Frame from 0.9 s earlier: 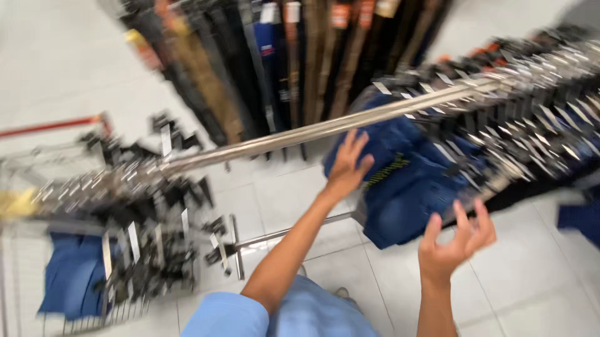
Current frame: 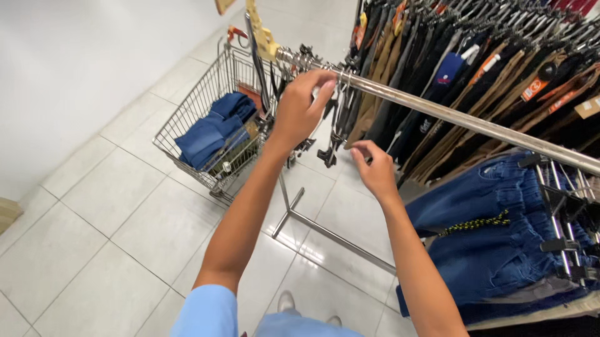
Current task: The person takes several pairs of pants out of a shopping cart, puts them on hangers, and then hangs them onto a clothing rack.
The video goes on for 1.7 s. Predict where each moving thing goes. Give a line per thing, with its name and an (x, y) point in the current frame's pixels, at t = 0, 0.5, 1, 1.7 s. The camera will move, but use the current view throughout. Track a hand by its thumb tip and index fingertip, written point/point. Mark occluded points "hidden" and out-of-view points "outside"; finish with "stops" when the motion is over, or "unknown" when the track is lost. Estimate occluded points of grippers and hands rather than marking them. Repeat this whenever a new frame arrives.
black clip hanger: (341, 122) (341, 122) (342, 125) (358, 147)
left hand: (334, 84)/(338, 78) (351, 68)/(336, 75) (347, 69)/(334, 75) (346, 68)/(331, 75)
right hand: (353, 150)/(352, 145) (343, 125)/(357, 116) (345, 133)/(352, 118) (360, 144)/(365, 123)

